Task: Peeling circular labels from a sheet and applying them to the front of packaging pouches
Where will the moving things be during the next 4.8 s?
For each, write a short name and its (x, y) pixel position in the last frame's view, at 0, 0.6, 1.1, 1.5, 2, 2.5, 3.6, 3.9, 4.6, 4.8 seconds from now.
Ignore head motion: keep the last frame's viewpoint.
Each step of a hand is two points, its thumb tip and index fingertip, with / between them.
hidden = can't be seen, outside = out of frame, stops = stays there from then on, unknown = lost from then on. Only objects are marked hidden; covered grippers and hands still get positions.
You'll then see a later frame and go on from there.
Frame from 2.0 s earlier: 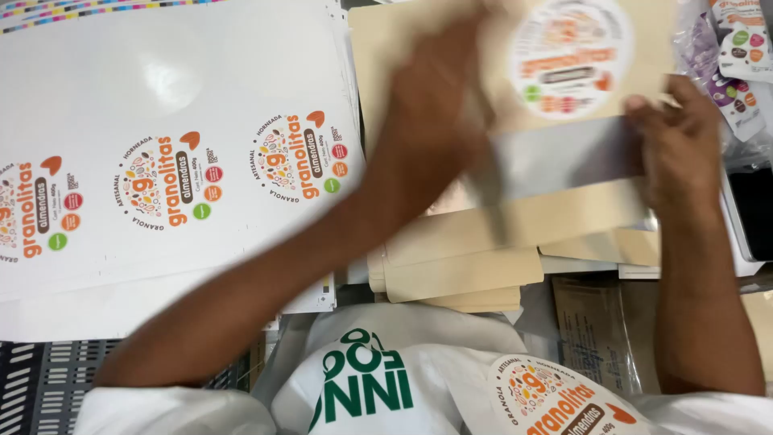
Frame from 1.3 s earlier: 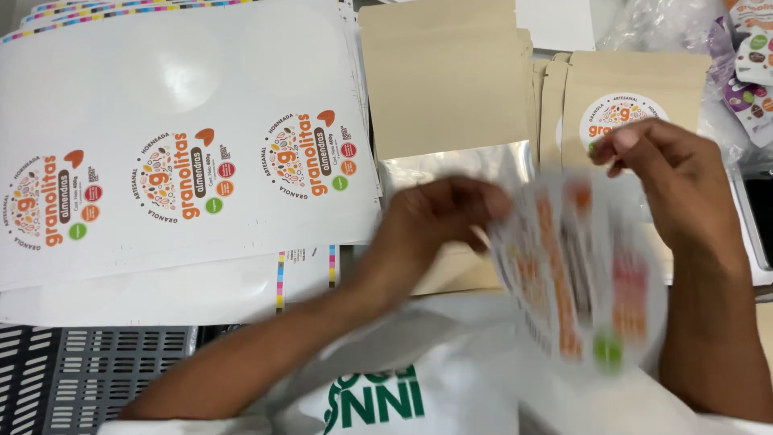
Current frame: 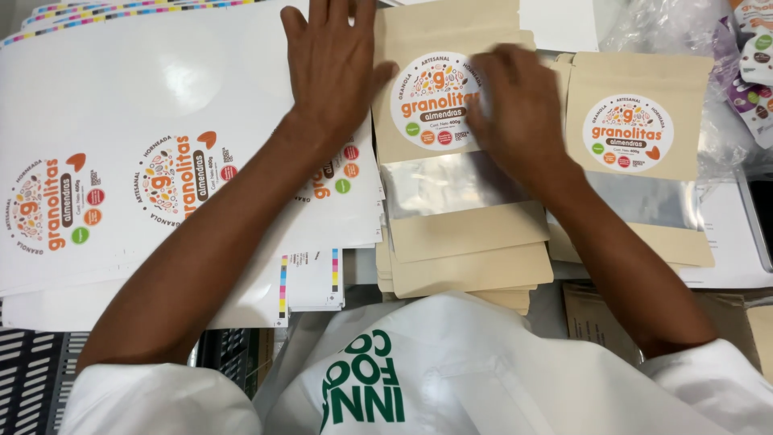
kraft pouch with window: (457, 135) (523, 123) (654, 171) (675, 177) stops
white label backing sheet: (181, 143) (181, 143) (210, 130) (238, 118) (322, 132) (374, 123) (458, 117) (476, 128) (453, 100) (470, 80)
round granolitas label: (440, 101) (518, 90) (655, 146) (666, 148) stops
round granolitas label: (329, 169) (329, 169) (329, 169) (367, 138) (454, 135) (537, 110) (598, 387) stops
round granolitas label: (184, 178) (184, 178) (184, 178) (246, 164) (324, 178) (401, 177) (440, 165) (414, 120) (449, 397) (449, 397)
round granolitas label: (56, 204) (56, 204) (56, 204) (97, 184) (199, 189) (274, 205) (312, 224) (349, 222) (393, 181) (413, 143)
left hand: (395, 74)/(369, 1) (421, 8)/(402, 22) unknown
right hand: (465, 105)/(471, 67) (594, 115)/(617, 121) (691, 127)/(708, 106) (427, 179)/(424, 176) (494, 175)/(482, 172) (588, 113)/(555, 130) (502, 195)/(496, 190) (537, 169)/(529, 150) (476, 204)/(467, 205) (485, 178)/(474, 168)

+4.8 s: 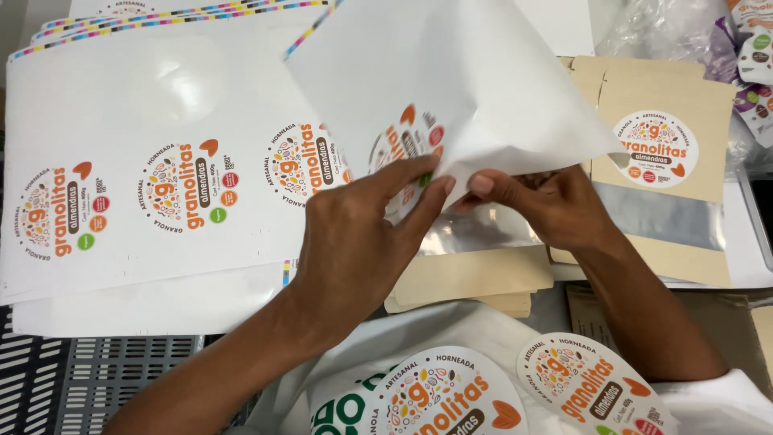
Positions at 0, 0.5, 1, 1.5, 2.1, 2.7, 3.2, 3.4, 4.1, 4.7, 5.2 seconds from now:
kraft pouch with window: (473, 239) (473, 239) (473, 239) (473, 239) (473, 239) (473, 239) (456, 179) (458, 182) (617, 159) stops
white label backing sheet: (453, 91) (609, 17) outside (502, 22) (502, 22) hidden hidden hidden hidden hidden hidden
round granolitas label: (444, 399) (444, 399) (444, 399) (444, 399) (444, 399) (444, 399) (444, 399) (444, 399) (436, 404) (410, 207) (464, 118)
round granolitas label: (405, 151) (479, 19) outside (454, 88) (458, 131) (447, 143) (444, 145) (448, 144) (613, 129) stops
left hand: (446, 187)/(437, 162) (478, 71)/(485, 55) outside/(309, 2) (425, 156)/(397, 64) (423, 160)/(397, 169) (404, 120)/(384, 69) (403, 120)/(382, 61) (400, 98)/(394, 59) (463, 361)/(462, 360) (455, 177)/(471, 163) (427, 132)/(396, 148)
right hand: (476, 184)/(466, 175) (517, 81)/(513, 57) outside (484, 101)/(477, 99) (483, 151)/(503, 156) (467, 157)/(483, 111) (470, 209)/(464, 153) (479, 196)/(488, 127) (594, 199)/(581, 203) (465, 214)/(464, 203) (493, 136)/(521, 152)

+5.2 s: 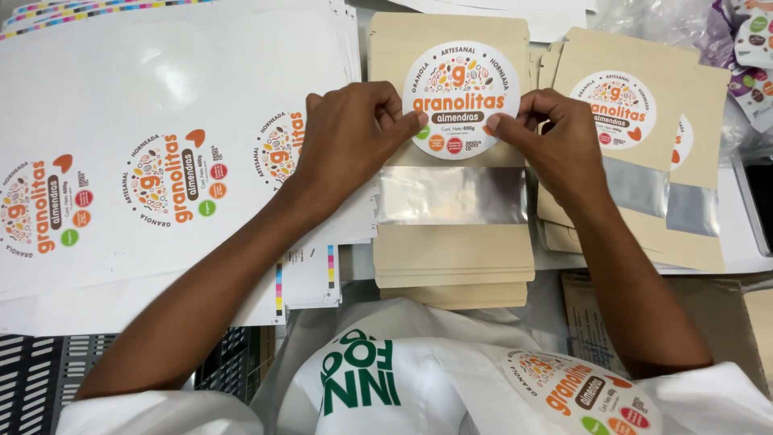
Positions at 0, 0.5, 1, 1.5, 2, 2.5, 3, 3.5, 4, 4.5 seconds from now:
kraft pouch with window: (451, 145) (451, 145) (449, 147) (635, 117) (641, 166) (650, 170) stops
round granolitas label: (577, 391) (577, 391) (577, 391) (577, 391) (568, 406) (532, 198) (476, 87) (452, 109) (440, 117) (435, 121)
round granolitas label: (460, 100) (444, 112) (442, 115) (635, 76) (633, 139) (636, 140) stops
left hand: (422, 116)/(390, 134) (405, 110)/(377, 66) (389, 58)/(387, 23) (578, 263)/(575, 242) (617, 362)/(580, 375) (516, 114)/(525, 110) (427, 104)/(400, 122) (402, 128)/(391, 134) (393, 99)/(372, 58) (391, 70)/(401, 9)
right hand: (489, 120)/(518, 136) (475, 130)/(508, 113) (448, 208)/(443, 148) (691, 117)/(701, 111) (672, 142)/(680, 122) (673, 96)/(570, 111) (506, 113)/(510, 101) (478, 134)/(492, 137) (472, 135)/(498, 95) (441, 195)/(434, 133)

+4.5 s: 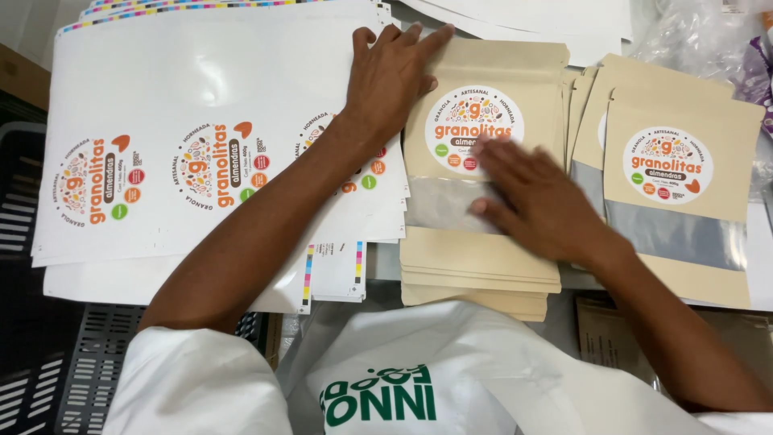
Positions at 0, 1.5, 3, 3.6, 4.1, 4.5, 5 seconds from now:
kraft pouch with window: (483, 157) (681, 195) stops
white label backing sheet: (217, 133) (220, 128) (381, 116) (431, 119) (459, 118) (492, 113) (484, 84)
round granolitas label: (475, 130) (666, 171) stops
round granolitas label: (338, 155) (338, 146) (568, 94) (626, 396) stops
round granolitas label: (220, 166) (220, 166) (393, 160) (417, 156) (406, 110) (458, 399) (455, 382)
round granolitas label: (97, 179) (97, 179) (97, 179) (300, 194) (342, 195) (381, 170) (405, 137)
left hand: (431, 82)/(448, 25) (394, 223)/(389, 138) (509, 218)/(530, 205) (465, 200)/(454, 172) (353, 99)/(363, 99) (404, 385)/(458, 336) (433, 179)/(432, 149)
right hand: (473, 202)/(470, 143) (709, 155)/(723, 144) (606, 164)/(581, 145) (467, 192)/(465, 187) (527, 170)/(519, 168) (564, 166)/(558, 163) (456, 169)/(445, 166)

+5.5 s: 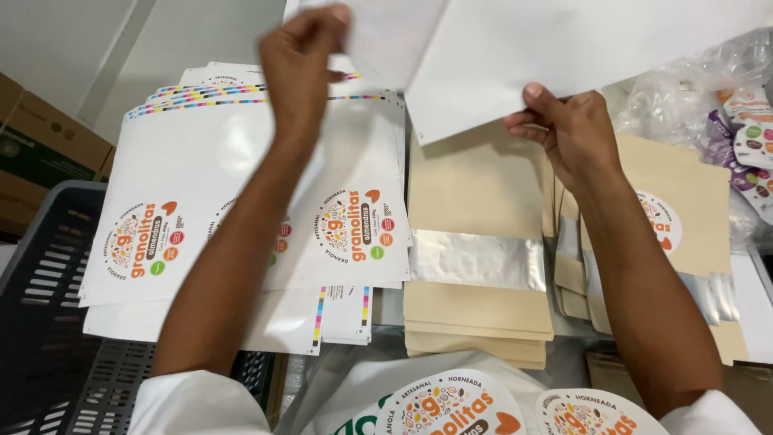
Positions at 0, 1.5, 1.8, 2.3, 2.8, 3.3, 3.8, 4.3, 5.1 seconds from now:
kraft pouch with window: (477, 224) (477, 224) (477, 224) (477, 224) (480, 211) (643, 193) (634, 222) stops
white label backing sheet: (531, 48) (510, 102) stops
round granolitas label: (449, 408) (449, 408) (449, 408) (449, 408) (449, 408) (449, 408) (435, 341) (482, 196) (477, 182)
round granolitas label: (389, 36) (479, 180) (475, 185) (471, 182) (468, 185) (636, 163) (625, 198) stops
left hand: (340, 24)/(347, 26) (440, 188)/(424, 194) (439, 189)/(420, 193) (432, 147)/(436, 125) (435, 132)/(436, 120) (471, 268)/(473, 272) (403, 298)/(428, 282) (487, 210)/(486, 137) (440, 189)/(428, 189)
right hand: (523, 88)/(515, 113) (497, 189)/(513, 205) (495, 192)/(517, 202) (440, 247)/(432, 198) (457, 264)/(450, 216) (696, 205)/(704, 200) (492, 382)/(492, 405) (499, 212)/(508, 216) (502, 193)/(518, 196)

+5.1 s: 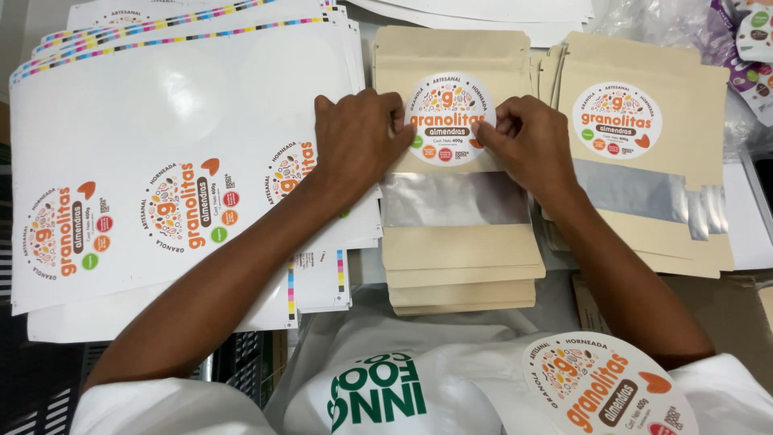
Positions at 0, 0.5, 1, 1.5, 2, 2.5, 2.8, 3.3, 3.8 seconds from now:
kraft pouch with window: (457, 151) (457, 151) (446, 156) (581, 122) (656, 169) stops
round granolitas label: (601, 387) (601, 387) (601, 387) (601, 387) (619, 364) (466, 191) (472, 101) (456, 118) (453, 119)
round granolitas label: (449, 118) (446, 114) (443, 116) (580, 84) (646, 143) stops
left hand: (408, 132)/(394, 133) (397, 84)/(394, 31) (391, 90)/(394, 47) (501, 130)/(487, 74) (585, 297)/(590, 287) (516, 151)/(536, 112) (430, 117)/(402, 128) (417, 131)/(400, 135) (405, 88)/(398, 31)
right hand: (479, 128)/(497, 130) (413, 170)/(403, 116) (410, 191)/(398, 135) (649, 121)/(659, 116) (628, 241)/(600, 225) (508, 176)/(517, 173) (507, 116)/(526, 129) (491, 128)/(504, 131) (410, 172)/(400, 117)

